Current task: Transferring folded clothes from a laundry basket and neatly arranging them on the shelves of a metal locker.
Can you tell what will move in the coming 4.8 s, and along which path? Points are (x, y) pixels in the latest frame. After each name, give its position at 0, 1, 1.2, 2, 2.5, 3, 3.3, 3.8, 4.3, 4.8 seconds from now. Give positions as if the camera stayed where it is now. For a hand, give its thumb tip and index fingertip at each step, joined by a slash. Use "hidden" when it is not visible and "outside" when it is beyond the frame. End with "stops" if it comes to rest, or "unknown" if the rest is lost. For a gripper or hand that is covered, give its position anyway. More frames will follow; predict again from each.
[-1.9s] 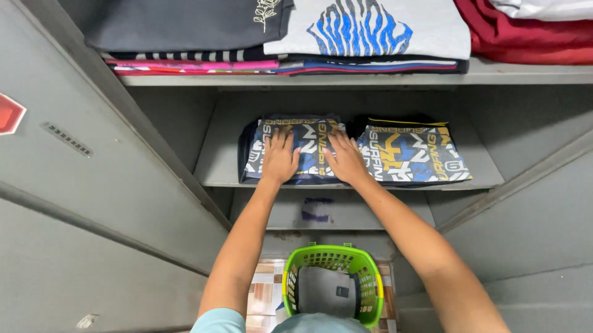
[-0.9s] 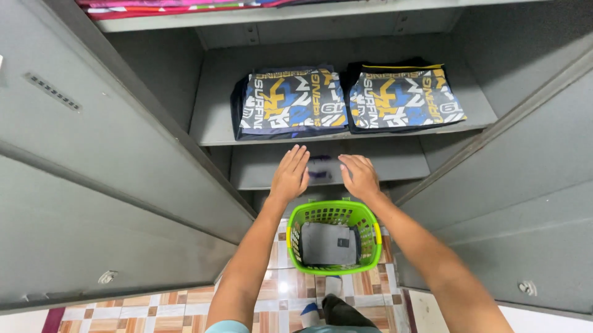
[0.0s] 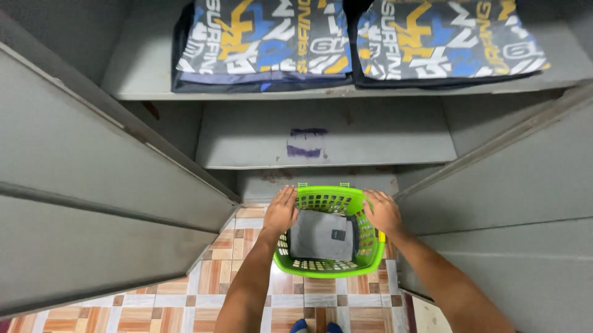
green plastic laundry basket: (329, 232) (326, 231) (324, 228) (322, 229) (322, 223) stops
folded light grey trousers: (322, 235) (322, 235) (322, 235) (322, 235) (322, 235) (322, 235) (322, 235) (316, 228) (311, 224) (313, 224)
left hand: (295, 206)/(296, 191) (297, 195)/(295, 183) (296, 194)/(293, 183) (295, 193)/(292, 182) (295, 190)/(292, 179) (296, 191)/(295, 186) (309, 201)/(307, 201) (296, 219)/(291, 216) (288, 221)/(286, 221) (296, 222)/(290, 220)
right hand: (365, 201)/(362, 193) (339, 201)/(345, 193) (339, 198)/(344, 190) (338, 197)/(343, 190) (338, 193)/(344, 186) (339, 194)/(343, 184) (332, 206)/(335, 207) (334, 221)/(341, 219) (326, 222)/(337, 219) (326, 221)/(337, 219)

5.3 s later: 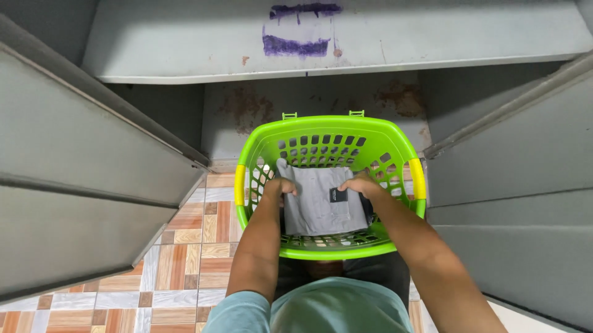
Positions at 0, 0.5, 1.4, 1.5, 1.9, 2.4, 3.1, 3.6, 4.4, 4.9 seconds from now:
folded light grey trousers: (323, 200) (330, 203) (343, 203) (344, 203) (351, 202) (365, 176) (445, 113) (514, 6) outside (480, 3)
left hand: (294, 193)/(285, 191) (304, 192)/(295, 186) (313, 202)/(306, 187) (314, 204)/(306, 186) (311, 209)/(307, 183) (312, 193)/(309, 159) (368, 111)/(346, 48) outside outside outside
right hand: (341, 191)/(355, 180) (354, 192)/(364, 186) (374, 196)/(376, 187) (378, 197)/(380, 186) (396, 201)/(393, 186) (432, 175)/(429, 163) (545, 97)/(539, 84) outside outside outside

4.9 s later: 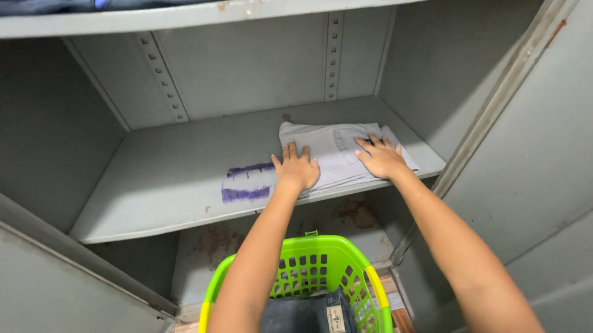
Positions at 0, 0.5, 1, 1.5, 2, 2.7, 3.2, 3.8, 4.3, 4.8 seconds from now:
folded light grey trousers: (341, 157) (338, 175) stops
folded dark grey jeans with beige patch: (310, 314) (310, 314) (310, 314) (310, 314) (310, 314) (310, 314) (310, 314) (271, 321) (274, 322) (280, 328)
left hand: (313, 158)/(306, 149) (314, 162)/(307, 151) (314, 162)/(307, 150) (311, 164)/(306, 157) (296, 201)/(294, 190) (280, 294)/(280, 301) (265, 314)/(263, 320) (247, 329)/(236, 330) (248, 331)/(243, 332) outside/(244, 329)
right hand: (357, 148)/(357, 141) (358, 152)/(356, 143) (357, 152)/(357, 143) (358, 156)/(360, 145) (349, 186)/(352, 174) (313, 272)/(311, 272) (321, 314)/(326, 312) (313, 316)/(326, 314) (305, 315)/(322, 317) (310, 316)/(321, 311)

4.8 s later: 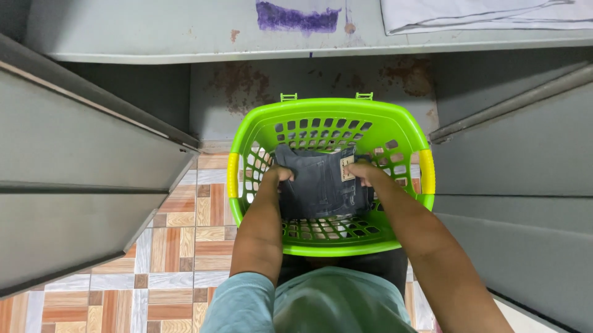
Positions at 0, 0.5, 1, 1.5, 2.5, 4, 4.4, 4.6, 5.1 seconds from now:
folded dark grey jeans with beige patch: (323, 183) (329, 184) (339, 188) (347, 182) (318, 74) outside stops
left hand: (291, 179)/(279, 171) (295, 188)/(283, 178) (304, 206)/(289, 186) (295, 233)/(284, 196) (207, 158)/(181, 89) outside outside outside (187, 7)/(192, 1)
right hand: (344, 170)/(354, 166) (358, 176)/(365, 170) (390, 204)/(394, 187) (417, 214)/(416, 188) (448, 102)/(442, 67) (312, 5)/outside (316, 1)/outside (315, 8)/outside (327, 20)/(333, 1)

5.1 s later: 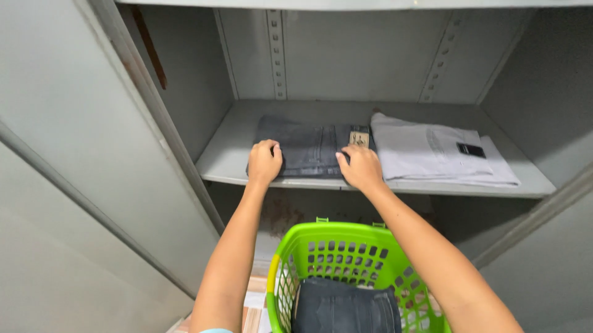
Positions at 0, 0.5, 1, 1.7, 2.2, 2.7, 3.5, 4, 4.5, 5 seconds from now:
folded dark blue-grey jeans: (347, 308) (347, 308) (347, 308) (339, 300) (338, 293) (336, 293) (341, 299) (353, 302) (367, 293) (361, 261)
left hand: (276, 145)/(278, 144) (312, 184)/(315, 184) (340, 260)/(341, 262) (303, 294)/(296, 294) (308, 293)/(300, 292) (310, 291)/(305, 286) (309, 291)/(303, 284) (313, 287)/(304, 277) (310, 282)/(306, 266) (299, 250)/(298, 237)
right hand: (339, 154)/(342, 148) (357, 194)/(357, 194) (360, 250)/(362, 251) (370, 302)/(377, 302) (361, 292)/(377, 290) (362, 299)/(369, 299) (374, 301)/(381, 296) (400, 312)/(402, 303) (421, 302)/(422, 298) (420, 266)/(419, 260)

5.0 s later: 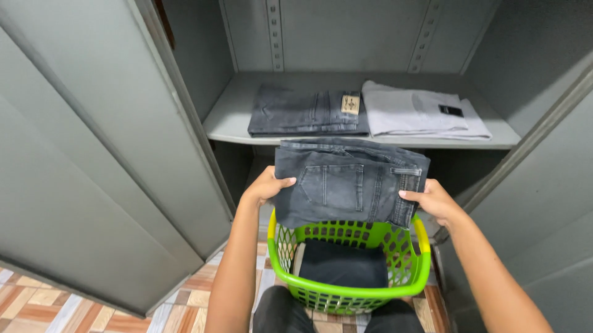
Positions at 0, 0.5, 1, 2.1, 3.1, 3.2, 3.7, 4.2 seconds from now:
folded dark blue-grey jeans: (348, 183) (333, 123) (316, 88) (310, 106) (308, 106) (310, 106) stops
left hand: (298, 180)/(297, 173) (279, 107)/(274, 100) (266, 67)/(252, 59) (257, 88)/(249, 95) (291, 89)/(275, 86) (291, 90)/(275, 87) (297, 107)/(290, 101) (315, 139)/(313, 124)
right hand: (398, 194)/(398, 190) (388, 124)/(389, 119) (374, 83)/(378, 80) (354, 90)/(358, 82) (327, 92)/(336, 85) (328, 92)/(336, 84) (333, 105)/(342, 99) (343, 149)/(350, 126)

